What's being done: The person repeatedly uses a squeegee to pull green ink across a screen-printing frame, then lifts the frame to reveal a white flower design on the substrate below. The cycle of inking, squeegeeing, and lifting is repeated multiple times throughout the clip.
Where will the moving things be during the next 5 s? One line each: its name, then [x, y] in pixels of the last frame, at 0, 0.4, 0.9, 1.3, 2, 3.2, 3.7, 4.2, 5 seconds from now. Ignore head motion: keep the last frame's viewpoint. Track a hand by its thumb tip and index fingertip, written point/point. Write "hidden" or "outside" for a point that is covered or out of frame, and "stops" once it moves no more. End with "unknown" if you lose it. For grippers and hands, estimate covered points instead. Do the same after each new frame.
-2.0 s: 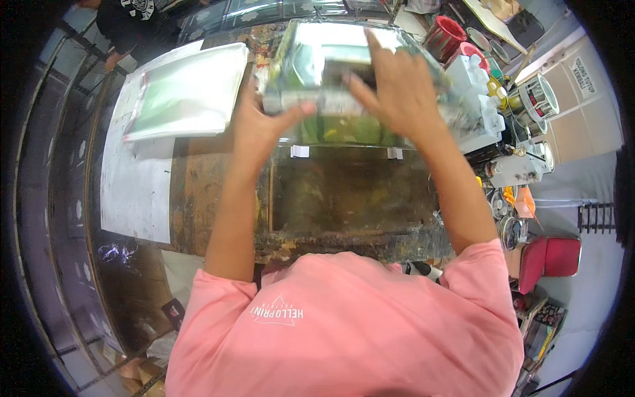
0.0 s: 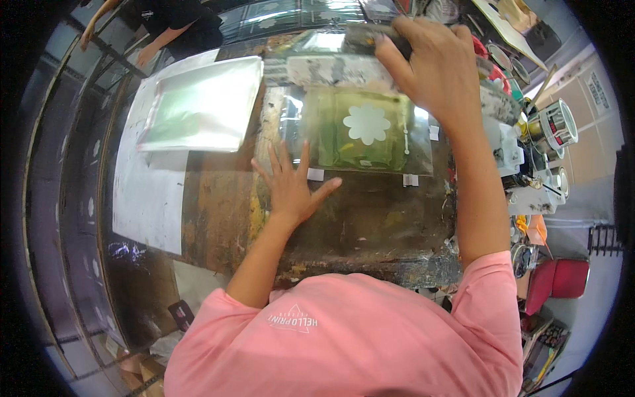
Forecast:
screen-printing frame: [372, 58] [380, 31] [370, 36] [373, 32] [394, 40] [379, 88] [372, 111] [371, 108] [380, 105]
wooden squeegee: [387, 42] [391, 8] [388, 16] [389, 11] [400, 17] [379, 91] [373, 165] [369, 70] [382, 151]
clear plastic sheet: [355, 129] [365, 110] [229, 81] [198, 61] hidden hidden hidden hidden hidden
clear plastic sheet: hidden hidden hidden hidden [366, 121] [366, 154] hidden hidden hidden
left hand: [340, 179]/[298, 133] [331, 123]/[301, 99] [201, 111]/[178, 101] [232, 128]/[217, 121] [385, 194]/[368, 143] [320, 132]/[291, 99] [331, 193]/[298, 151] [332, 192]/[296, 146] [331, 164]/[296, 129]
right hand: [381, 48]/[401, 39] [384, 13]/[410, 20] [383, 19]/[399, 7] [386, 20]/[402, 7] [377, 10]/[403, 20] [367, 92]/[388, 77] [356, 178]/[366, 163] [354, 73]/[366, 69] [365, 154]/[380, 138]

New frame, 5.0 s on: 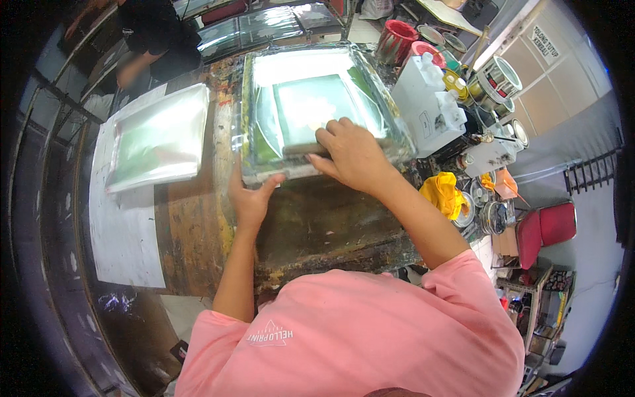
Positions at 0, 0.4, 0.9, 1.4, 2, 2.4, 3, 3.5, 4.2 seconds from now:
screen-printing frame: [317, 107] [318, 59] [326, 43] [301, 43] [289, 44] [300, 46] [311, 39] [307, 44] [311, 101]
wooden squeegee: [327, 149] [310, 39] [307, 23] [303, 22] [304, 21] [305, 25] hidden hidden [320, 117]
clear plastic sheet: hidden [311, 125] [318, 117] [197, 108] [130, 79] [130, 79] hidden hidden hidden
clear plastic sheet: hidden hidden hidden hidden hidden [155, 136] [300, 127] [310, 133] [313, 166]
left hand: [284, 172]/[246, 147] [286, 175]/[246, 146] [284, 140]/[256, 122] [159, 146]/[144, 133] [184, 156]/[173, 153] [174, 130]/[169, 131] [363, 182]/[335, 137] [370, 192]/[350, 151] [281, 164]/[249, 141]
right hand: [312, 155]/[323, 137] [293, 36]/[319, 35] [289, 15]/[316, 17] [294, 23]/[320, 17] [300, 25]/[315, 11] [295, 31]/[314, 19] [293, 15]/[319, 15] [291, 10]/[319, 11] [305, 129]/[315, 110]

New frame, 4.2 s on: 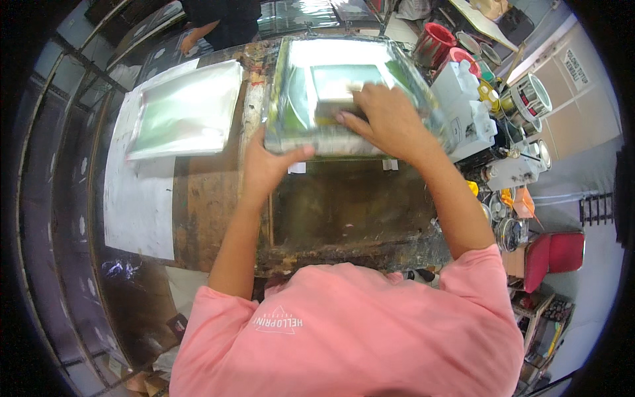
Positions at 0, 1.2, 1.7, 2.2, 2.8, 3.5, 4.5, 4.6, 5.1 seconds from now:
screen-printing frame: [347, 91] [345, 104] [347, 100] [348, 54] [348, 33] [334, 34] [356, 36] [357, 36] [350, 45]
wooden squeegee: [355, 109] [344, 78] [358, 141] [354, 34] [354, 12] [353, 15] hidden hidden hidden
clear plastic sheet: [342, 157] hidden hidden [337, 122] [310, 100] [214, 74] [214, 74] hidden hidden
clear plastic sheet: hidden hidden hidden hidden hidden hidden [320, 116] [331, 108] [338, 124]
left hand: [310, 150]/[280, 123] [315, 186]/[277, 147] [311, 168]/[277, 139] [318, 176]/[280, 144] [265, 112]/[233, 101] [218, 134]/[201, 130] [376, 174]/[365, 126] [384, 179]/[377, 130] [396, 198]/[387, 146]
right hand: [339, 119]/[351, 102] [331, 84]/[339, 76] [347, 149]/[358, 134] [348, 35]/[363, 29] [350, 13]/[374, 18] [355, 16]/[370, 9] [347, 11]/[371, 18] stops

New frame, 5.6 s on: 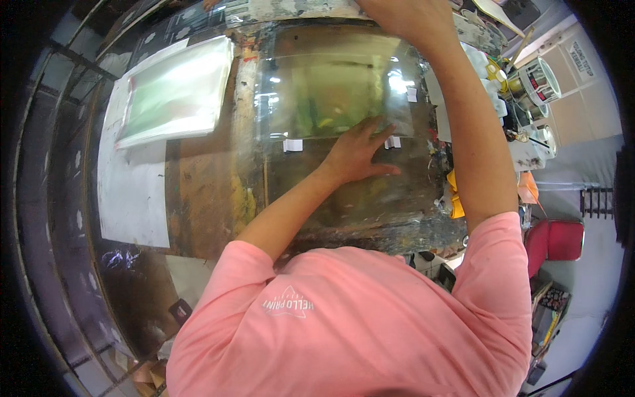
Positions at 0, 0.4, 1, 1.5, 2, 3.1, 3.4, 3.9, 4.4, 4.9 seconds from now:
screen-printing frame: [342, 8] [345, 65] [345, 84] [345, 79] [349, 74] [331, 3] [330, 3] [328, 6] [348, 1] [355, 10]
wooden squeegee: hidden [354, 87] [347, 83] [342, 54] [355, 113] outside outside outside outside hidden
clear plastic sheet: [335, 97] [340, 135] hidden hidden hidden [274, 71] [207, 59] [207, 59] [207, 59] hidden
clear plastic sheet: hidden hidden hidden hidden hidden hidden hidden [159, 107] [278, 81] [341, 94]
left hand: [394, 170]/[390, 122] [308, 126]/[272, 96] [311, 168]/[278, 133] [313, 165]/[272, 125] [310, 135]/[268, 108] [224, 79]/[197, 76] [193, 90]/[167, 92] [187, 97]/[184, 104] [342, 146]/[317, 111] [396, 171]/[381, 119]
right hand: outside [341, 94]/[354, 61] [332, 92]/[338, 80] [329, 61]/[338, 53] [346, 117]/[359, 103] outside outside outside outside outside

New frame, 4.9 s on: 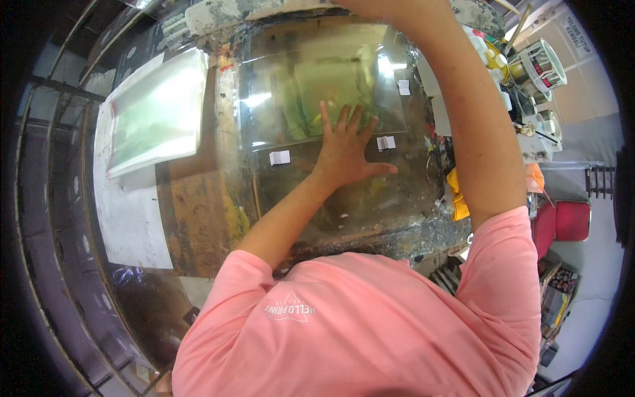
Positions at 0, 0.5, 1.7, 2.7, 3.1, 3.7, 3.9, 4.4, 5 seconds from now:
screen-printing frame: [322, 5] [314, 6] [325, 36] [325, 79] [328, 78] [326, 59] [327, 29] outside [294, 1]
wooden squeegee: hidden hidden [325, 10] [325, 47] [329, 64] [332, 56] [319, 2] outside outside
clear plastic sheet: [322, 99] [321, 106] [304, 153] [304, 153] [304, 153] [304, 153] [318, 103] [315, 80] [180, 81]
left hand: [393, 172]/[372, 116] [393, 174]/[375, 117] [309, 114]/[274, 84] [305, 176]/[260, 137] [306, 173]/[256, 134] [275, 123]/[220, 98] [299, 144]/[241, 112] [274, 94]/[242, 78] [174, 123]/[146, 119]
right hand: outside outside [312, 18]/[342, 8] [311, 56]/[323, 46] [316, 75]/[322, 62] [320, 70]/[341, 53] [303, 1]/outside outside outside

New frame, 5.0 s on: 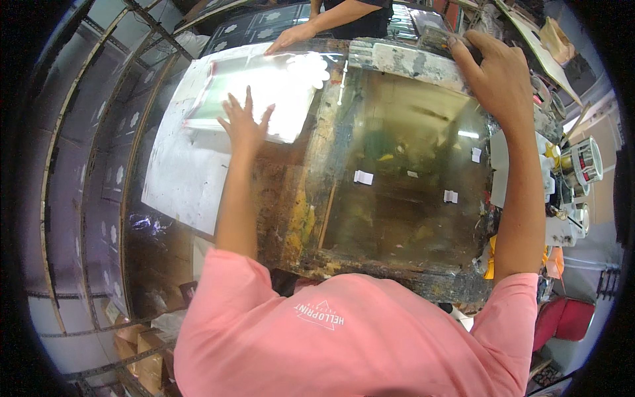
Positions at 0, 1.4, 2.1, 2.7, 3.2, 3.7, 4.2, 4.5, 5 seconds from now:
screen-printing frame: [432, 58] [451, 74] [449, 76] [423, 129] [419, 128] [424, 128] [442, 112] [456, 75] [453, 62]
wooden squeegee: [451, 44] hidden hidden [417, 184] [422, 97] [425, 151] [445, 111] [454, 48] [456, 40]
clear plastic sheet: hidden [408, 143] [415, 141] [415, 141] [415, 141] [415, 141] [415, 141] [411, 140] [397, 116]
left hand: [275, 108]/[247, 92] [447, 230]/[444, 177] [434, 180]/[413, 135] [374, 200]/[347, 159] [373, 201]/[347, 154] [374, 196]/[344, 149] [383, 145]/[341, 103] [378, 193]/[345, 148] [342, 109]/[325, 88]
right hand: [453, 45]/[465, 38] [454, 31]/[471, 46] [452, 43]/[471, 53] [405, 192]/[412, 179] [410, 97]/[418, 93] [407, 154]/[419, 144] [431, 112]/[450, 106] [444, 47]/[460, 46] [445, 38]/[464, 39]

